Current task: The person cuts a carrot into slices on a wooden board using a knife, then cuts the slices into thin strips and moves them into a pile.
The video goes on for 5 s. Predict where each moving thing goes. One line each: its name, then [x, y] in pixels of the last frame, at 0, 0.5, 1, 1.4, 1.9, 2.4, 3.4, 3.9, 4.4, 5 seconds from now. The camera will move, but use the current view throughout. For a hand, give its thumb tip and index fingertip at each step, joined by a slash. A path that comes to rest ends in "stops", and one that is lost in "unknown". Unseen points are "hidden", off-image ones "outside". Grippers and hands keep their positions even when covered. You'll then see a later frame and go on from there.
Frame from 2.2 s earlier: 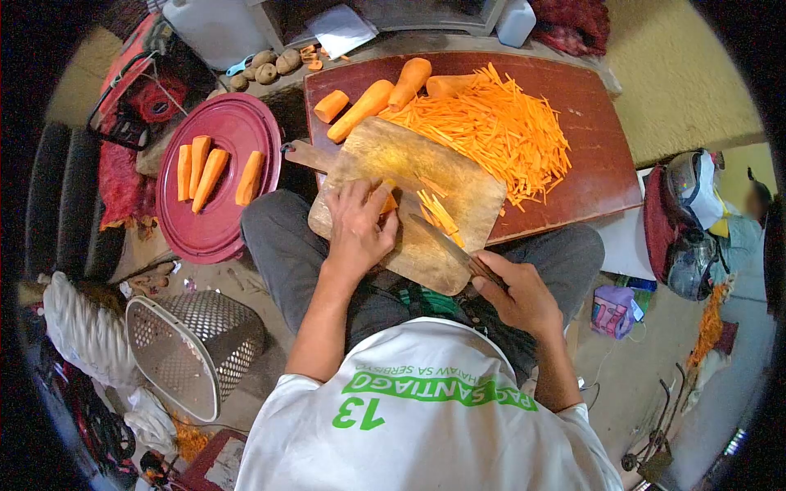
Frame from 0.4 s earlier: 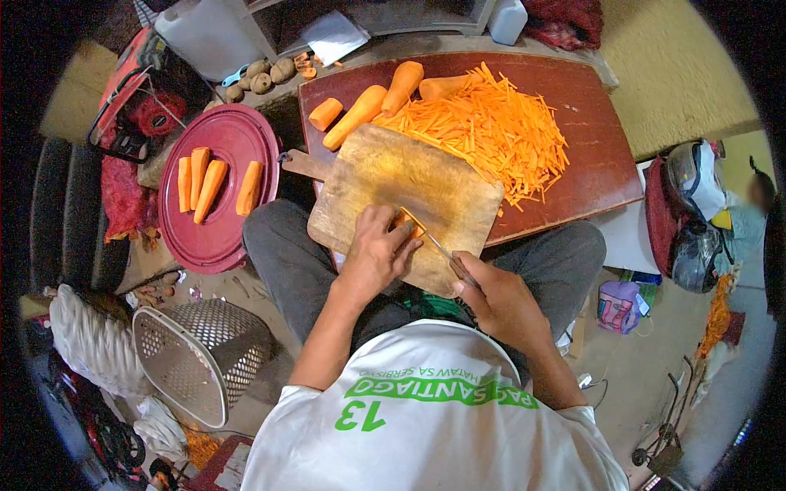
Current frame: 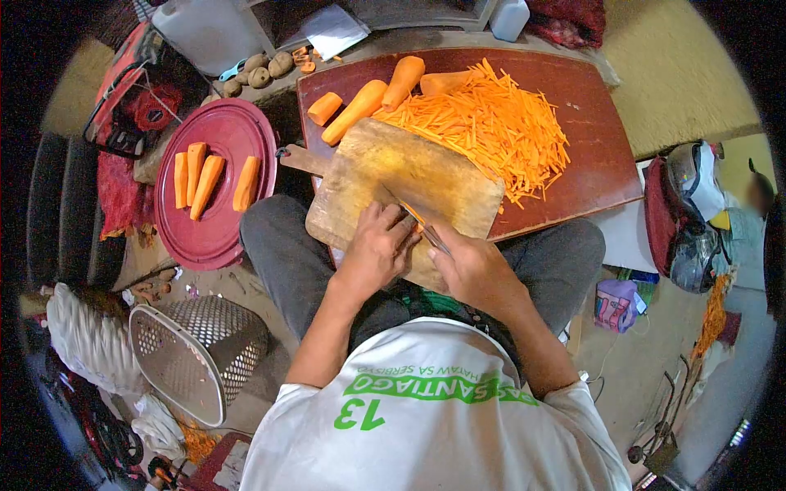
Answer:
kitchen knife with striped blade: [421, 225] [421, 229] [429, 241] [423, 232] [426, 237] [429, 242] [423, 241] [418, 236] [414, 230] [394, 211]
left hand: [410, 242]/[413, 222] [397, 251]/[415, 223] [398, 250]/[414, 225] [398, 253]/[410, 229] [399, 248]/[410, 226] [398, 247]/[406, 228] [397, 247]/[402, 231] [393, 250]/[399, 231] stops
right hand: [435, 252]/[432, 229] [434, 262]/[436, 236] [440, 273]/[442, 249] [432, 260]/[434, 235] [437, 265]/[436, 245] [444, 276]/[442, 254] [436, 266]/[434, 248] [431, 263]/[431, 244] [421, 252]/[419, 235] [415, 239]/[414, 228]

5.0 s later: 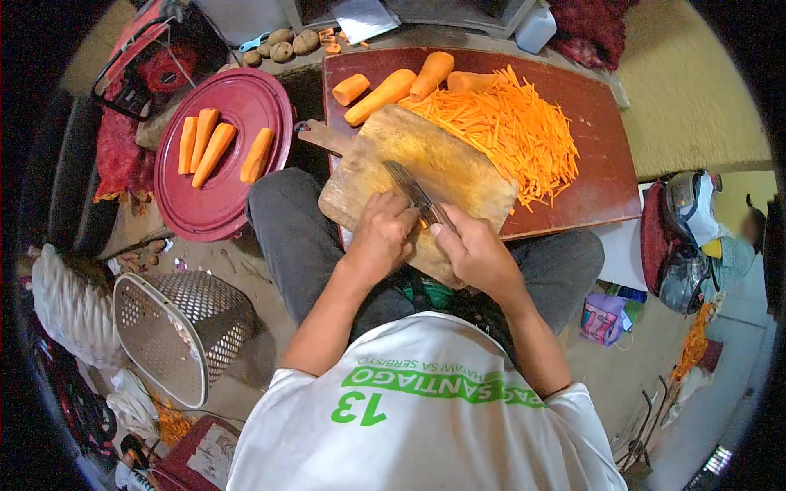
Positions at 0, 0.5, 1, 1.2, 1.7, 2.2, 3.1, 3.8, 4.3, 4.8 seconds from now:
kitchen knife with striped blade: [418, 196] [415, 193] [441, 240] [448, 231] [462, 128] [499, 152] [476, 215] [540, 203] [571, 182] [507, 220]
carrot slices cut into strips: [424, 217] [422, 208] [429, 210] [434, 207] [446, 107] [466, 124] [480, 199] [516, 169] hidden hidden
left hand: [406, 238]/[412, 221] [406, 237]/[414, 219] [382, 199]/[380, 195] [385, 200]/[383, 196] [389, 208]/[390, 197] [396, 207]/[394, 195] [398, 204]/[397, 194] [511, 180]/[527, 164] [556, 144]/[558, 146] [441, 117]/[462, 101]
right hand: [436, 226]/[434, 216] [429, 221]/[430, 202] [459, 274]/[456, 256] [466, 263]/[466, 246] [488, 147]/[487, 132] [534, 191]/[533, 173] [487, 260]/[488, 230] [527, 234]/[530, 216] [564, 215]/[573, 196] [521, 262]/[523, 242]

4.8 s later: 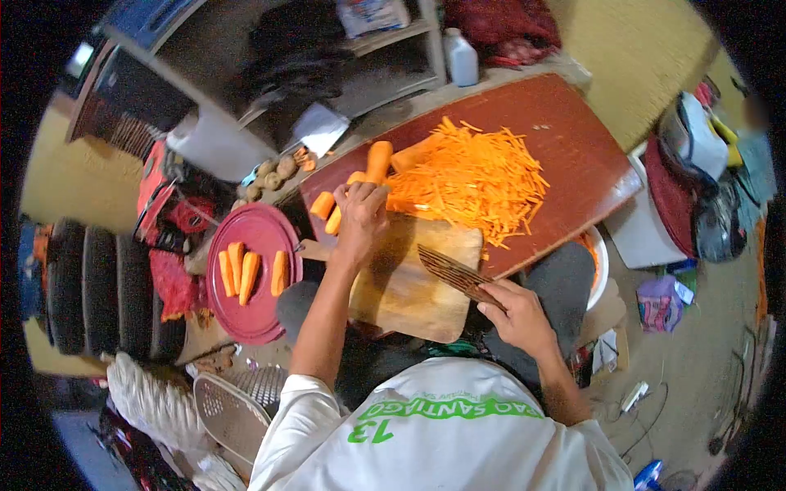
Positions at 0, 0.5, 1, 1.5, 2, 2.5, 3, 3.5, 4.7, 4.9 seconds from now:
kitchen knife with striped blade: [458, 275] [437, 259] [443, 259] [442, 261] [433, 274] [426, 278] [419, 269] [416, 267] [424, 268] [423, 269]
short carrot chunk: [323, 205] [323, 202] [315, 208] [401, 275] [399, 272] [402, 272] [403, 273] stops
left hand: [382, 209]/[388, 191] [326, 211]/[318, 197] [317, 213]/[304, 197] [407, 286]/[394, 260] [408, 287]/[398, 271] [413, 292]/[405, 273] stops
right hand: [482, 307]/[482, 287] [467, 285]/[466, 262] [466, 287]/[471, 266] [463, 286]/[467, 266] [460, 302]/[454, 274] [460, 307]/[452, 281] [458, 294]/[449, 275] [446, 289]/[437, 272] [460, 287]/[450, 265] [459, 291]/[449, 267]

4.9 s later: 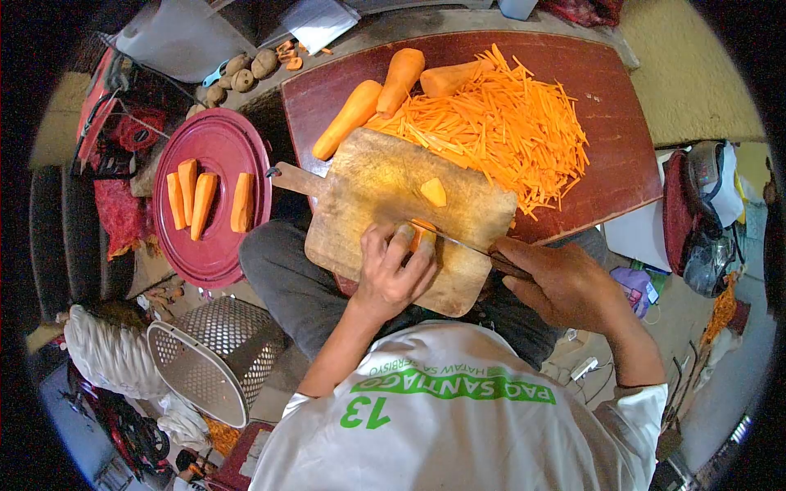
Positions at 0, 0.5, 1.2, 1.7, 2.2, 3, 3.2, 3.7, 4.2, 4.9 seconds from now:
kitchen knife with striped blade: [464, 245] [447, 236] [463, 250] [454, 254] [450, 239] [438, 238] [440, 236] [453, 258] [447, 259] [442, 247]
left hand: [426, 264]/[429, 240] [427, 264]/[427, 242] [424, 264]/[426, 245] [418, 272]/[424, 245] [420, 263]/[423, 245] [415, 275]/[422, 248] [412, 275]/[419, 248] [414, 277]/[422, 249] stops
right hand: [510, 287]/[498, 250] [479, 270]/[470, 244] [500, 295]/[490, 261] [491, 302]/[488, 272] [479, 281]/[476, 250] [470, 272]/[465, 246] [476, 278]/[468, 250] [483, 301]/[478, 266] [487, 307]/[479, 275] [474, 287]/[463, 252]

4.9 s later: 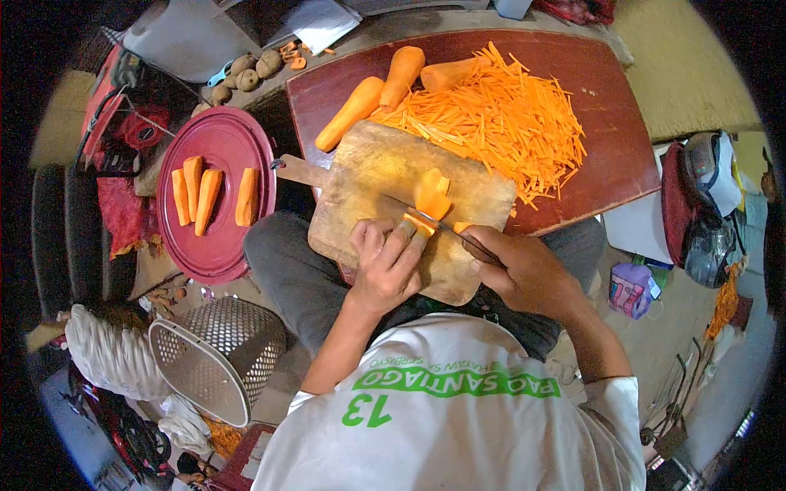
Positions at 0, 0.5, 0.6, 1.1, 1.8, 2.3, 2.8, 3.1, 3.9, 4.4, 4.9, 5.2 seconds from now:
kitchen knife with striped blade: [445, 231] [444, 239] [437, 238] [446, 241] [446, 253] [438, 231] [436, 247] [428, 252] [434, 247] [437, 243] [433, 249] [439, 245]
right hand: [477, 269]/[466, 235] [472, 279]/[464, 249] [466, 272]/[459, 242] [472, 276]/[465, 248] [476, 292]/[471, 264] [465, 267]/[463, 243] [465, 286]/[461, 258] [458, 289]/[457, 263] [467, 290]/[467, 266] [466, 280]/[469, 261] [464, 291]/[466, 268] [468, 283]/[469, 262]

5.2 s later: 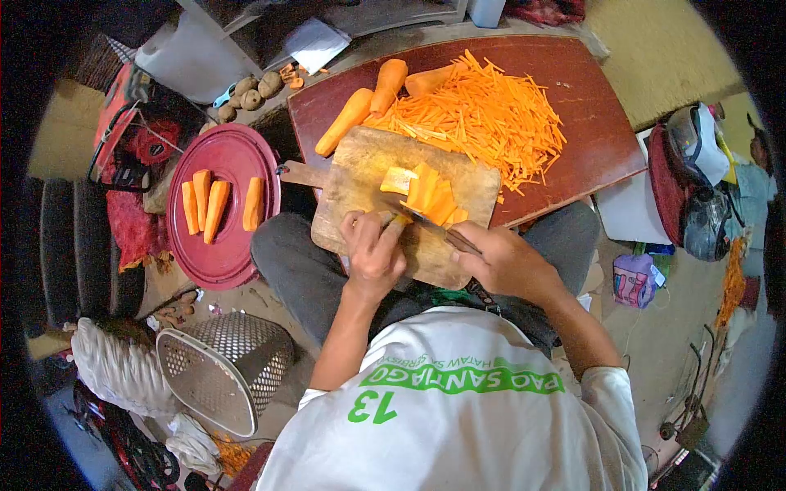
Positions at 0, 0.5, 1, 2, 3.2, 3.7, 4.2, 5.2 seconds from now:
kitchen knife with striped blade: [430, 225] [498, 231] [450, 196] [460, 181] [454, 187] [455, 186] [482, 199] [448, 242]
short carrot chunk: [407, 215] [427, 195] [408, 175] [390, 156] [376, 163] [384, 139] [367, 154] [367, 154]
small stack of carrot slices: hidden hidden hidden hidden [426, 203] [426, 203] [426, 203] [411, 213]
left hand: [400, 241]/[401, 219] [437, 231]/[410, 185] [422, 202]/[403, 162] [403, 182]/[388, 152] [394, 194]/[370, 159] [400, 163]/[375, 127] [398, 204]/[381, 179] [416, 242]/[411, 221]
right hand: [460, 258]/[459, 239] [511, 255]/[505, 251] [457, 208]/[449, 208] [477, 192]/[468, 192] [472, 192]/[466, 196] [474, 193]/[462, 189] [495, 216]/[484, 208] [468, 272]/[464, 240]

